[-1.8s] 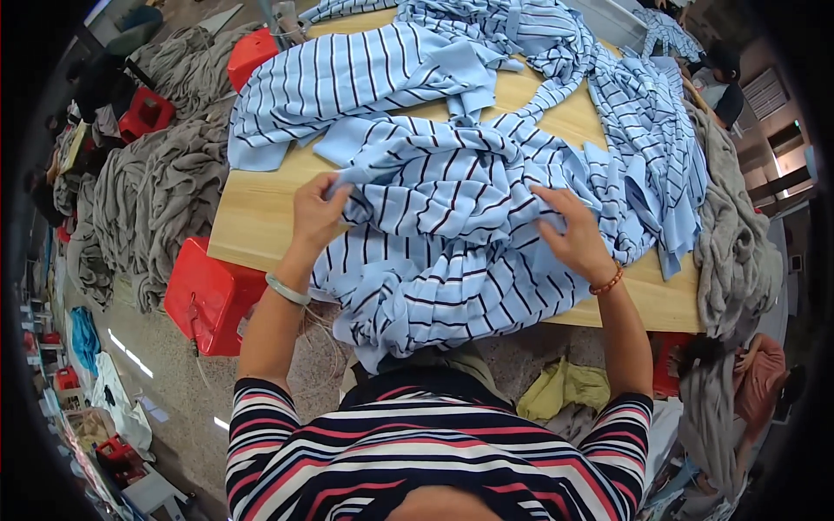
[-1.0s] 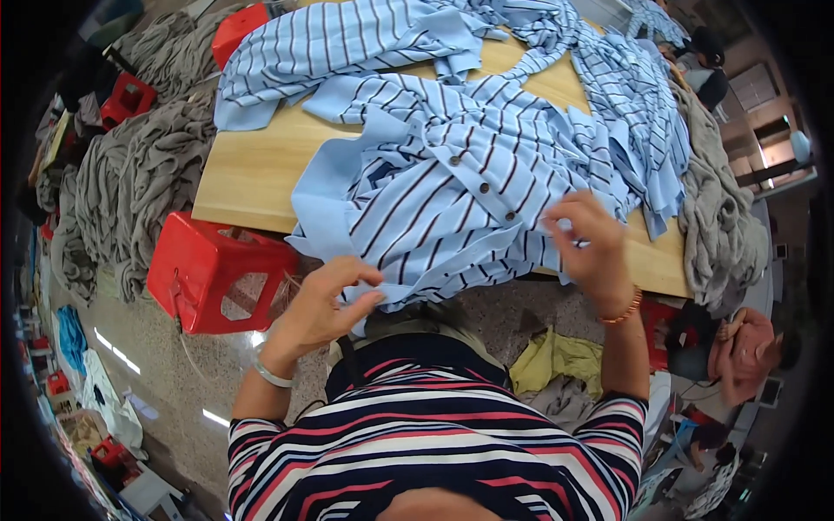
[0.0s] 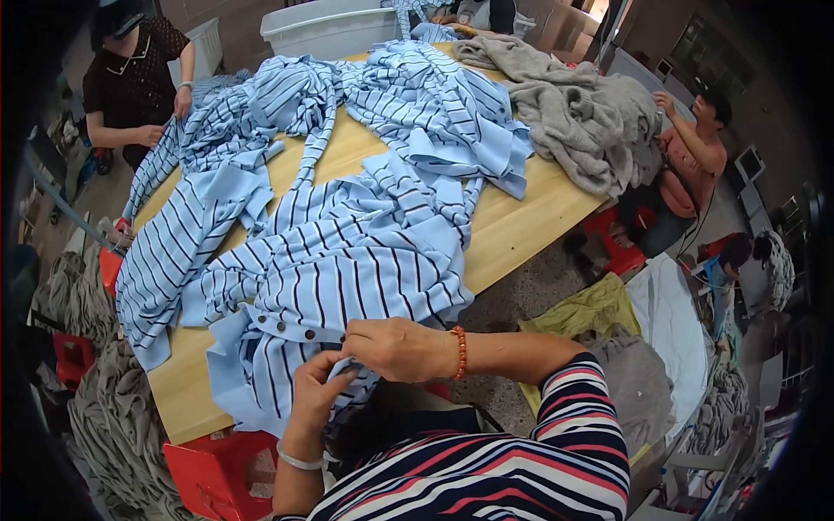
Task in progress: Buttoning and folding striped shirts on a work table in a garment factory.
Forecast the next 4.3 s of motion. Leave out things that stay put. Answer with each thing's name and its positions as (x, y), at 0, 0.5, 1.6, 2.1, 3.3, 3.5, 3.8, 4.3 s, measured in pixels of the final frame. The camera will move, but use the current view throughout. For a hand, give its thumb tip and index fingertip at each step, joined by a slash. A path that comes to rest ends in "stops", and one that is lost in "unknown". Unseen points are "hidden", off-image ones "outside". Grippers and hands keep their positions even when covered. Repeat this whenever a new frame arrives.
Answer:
left hand: (349, 370)/(349, 365) (338, 359)/(339, 352) (331, 373)/(332, 373) (336, 375)/(334, 375) (301, 365)/(305, 350) (302, 354)/(302, 342) (311, 378)/(314, 371) (312, 379)/(309, 399)
right hand: (366, 360)/(355, 354) (361, 371)/(352, 362) (363, 366)/(356, 361) (362, 362)/(354, 361) (344, 401)/(338, 394) (344, 398)/(341, 394) (341, 391)/(338, 386) (338, 385)/(332, 375)

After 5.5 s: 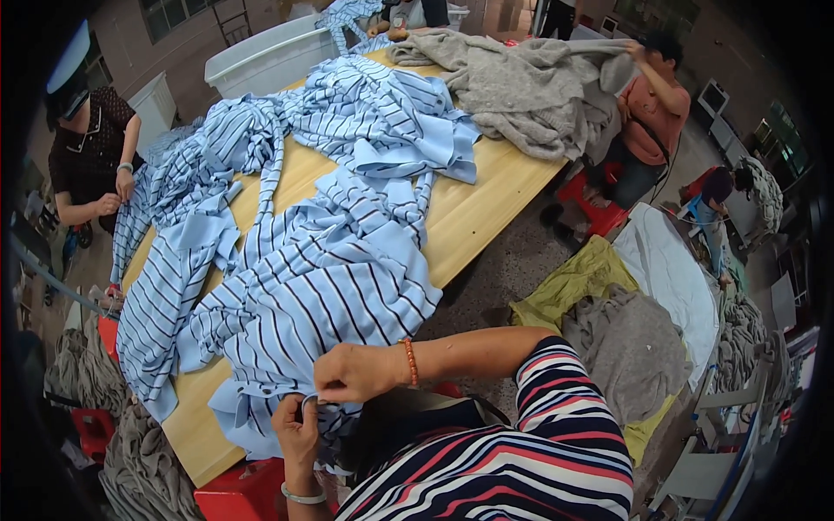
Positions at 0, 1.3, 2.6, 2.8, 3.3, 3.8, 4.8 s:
light blue striped shirt: (315, 332) (294, 358) (328, 335) (329, 336) (320, 337) (305, 353) (298, 368)
left hand: (309, 402)/(308, 409) (334, 433)/(331, 409) (298, 410)/(295, 393) (305, 410)/(287, 387) (319, 411)/(318, 402) (325, 409)/(330, 416) (334, 445)/(327, 435)
right hand: (332, 395)/(328, 390) (348, 413)/(334, 414) (325, 413)/(321, 405) (329, 412)/(312, 400) (337, 411)/(322, 401) (350, 398)/(328, 397) (336, 433)/(326, 429)

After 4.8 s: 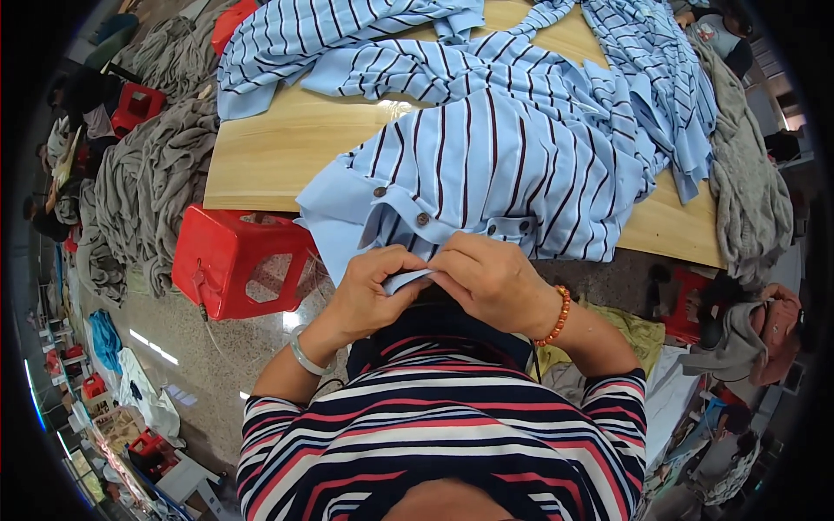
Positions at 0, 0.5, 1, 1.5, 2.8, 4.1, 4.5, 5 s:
light blue striped shirt: (469, 182) (468, 175) (511, 182) (514, 176) (458, 188) (507, 181) (494, 166) (487, 178)
left hand: (419, 282)/(424, 267) (415, 229)/(418, 226) (401, 237)/(390, 259) (398, 250)/(392, 251) (389, 283)/(406, 256) (378, 242)/(384, 242) (395, 262)/(398, 255) (387, 255)/(390, 252)
right hand: (442, 275)/(441, 265) (441, 281)/(438, 271) (430, 266)/(431, 252) (430, 261)/(433, 251) (419, 283)/(410, 275) (408, 268)/(406, 253) (412, 263)/(410, 242) (429, 263)/(410, 247)

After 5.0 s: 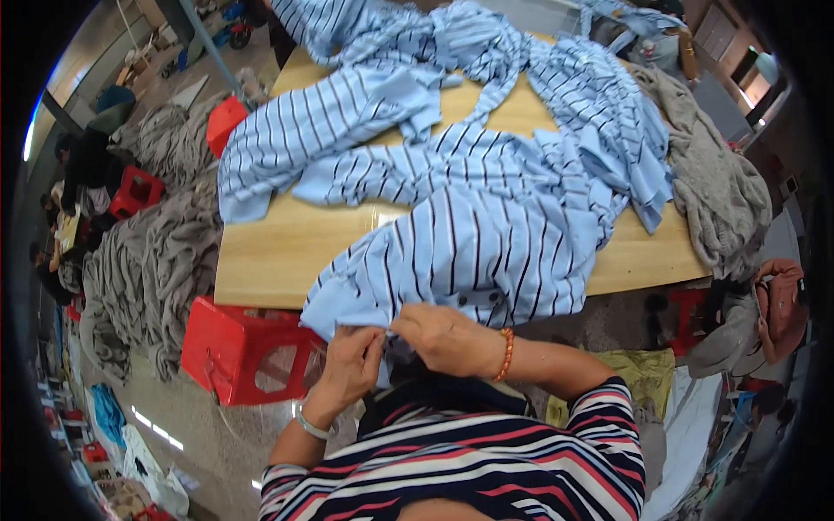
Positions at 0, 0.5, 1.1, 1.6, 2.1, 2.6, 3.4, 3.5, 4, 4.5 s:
light blue striped shirt: (456, 260) (445, 261) (643, 207) (695, 420) (697, 179) hidden hidden hidden hidden hidden
light blue striped shirt: (450, 163) (450, 163) (450, 163) (450, 163) (450, 163) (450, 163) (440, 251) (447, 251) (466, 261) (432, 237)
left hand: (380, 337)/(382, 334) (383, 329)/(385, 294) (443, 312)/(438, 259) (440, 304)/(421, 254) (450, 315)/(429, 265) (450, 322)/(432, 270) (309, 238)/(318, 221) (337, 253)/(350, 232) (390, 314)/(370, 280) (337, 236)/(344, 214)
right hand: (416, 340)/(398, 328) (407, 328)/(403, 315) (722, 244)/(723, 231) (736, 405)/(740, 410) (700, 100)/(710, 93) (494, 73)/(464, 44) (519, 227)/(515, 194) (499, 225)/(489, 184) (503, 222)/(500, 199) (479, 218)/(475, 201)

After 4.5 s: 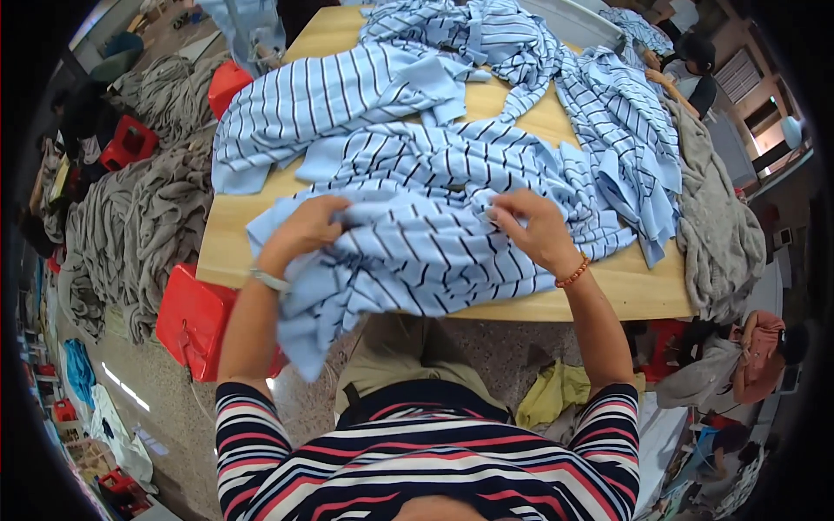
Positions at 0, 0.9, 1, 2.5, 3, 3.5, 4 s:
light blue striped shirt: (430, 234) (447, 234) (441, 239) (469, 247) (478, 239) (498, 220) (496, 225)
left hand: (336, 226)/(346, 203) (360, 315)/(360, 290) (366, 312)/(360, 285) (457, 328)/(466, 310) (452, 297)/(454, 295) (442, 290)/(445, 283) (443, 322)/(448, 307)
right hand: (492, 232)/(490, 213) (549, 271)/(544, 246) (533, 248)/(529, 218) (491, 308)/(484, 301) (482, 317)/(480, 308) (468, 310)/(461, 288) (464, 310)/(469, 299)

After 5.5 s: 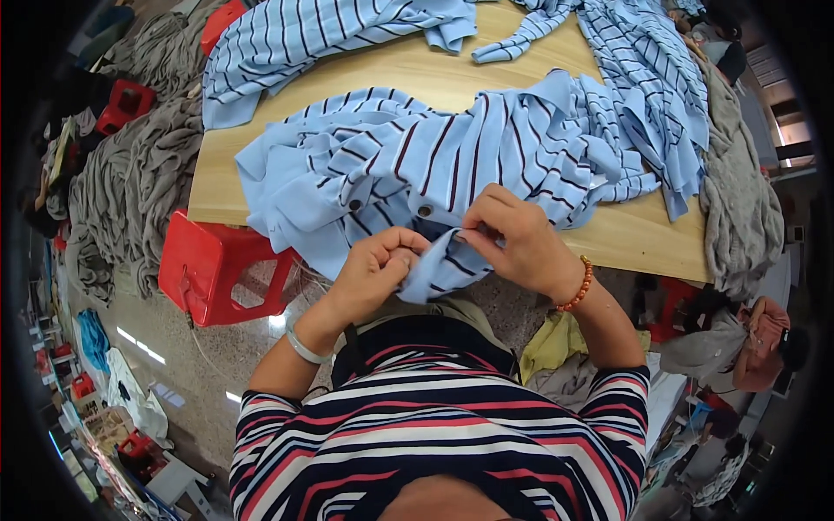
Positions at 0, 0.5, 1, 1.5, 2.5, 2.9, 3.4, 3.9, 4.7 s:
light blue striped shirt: (456, 169) (457, 172) (456, 168) (475, 165) (506, 164) (510, 165) (503, 156) (476, 172) (480, 167)
left hand: (412, 254)/(425, 246) (427, 256)/(425, 241) (421, 254)/(430, 240) (432, 278)/(434, 266) (409, 236)/(415, 230) (416, 259)/(421, 247) (414, 240)/(411, 241) (367, 280)/(373, 270) (384, 246)/(411, 224)
right hand: (469, 235)/(475, 227) (448, 246)/(458, 239) (454, 237)/(464, 242) (449, 276)/(449, 270) (443, 259)/(440, 245) (437, 257)/(444, 247) (446, 251)/(440, 240) (426, 263)/(426, 254) (428, 296)/(418, 287)

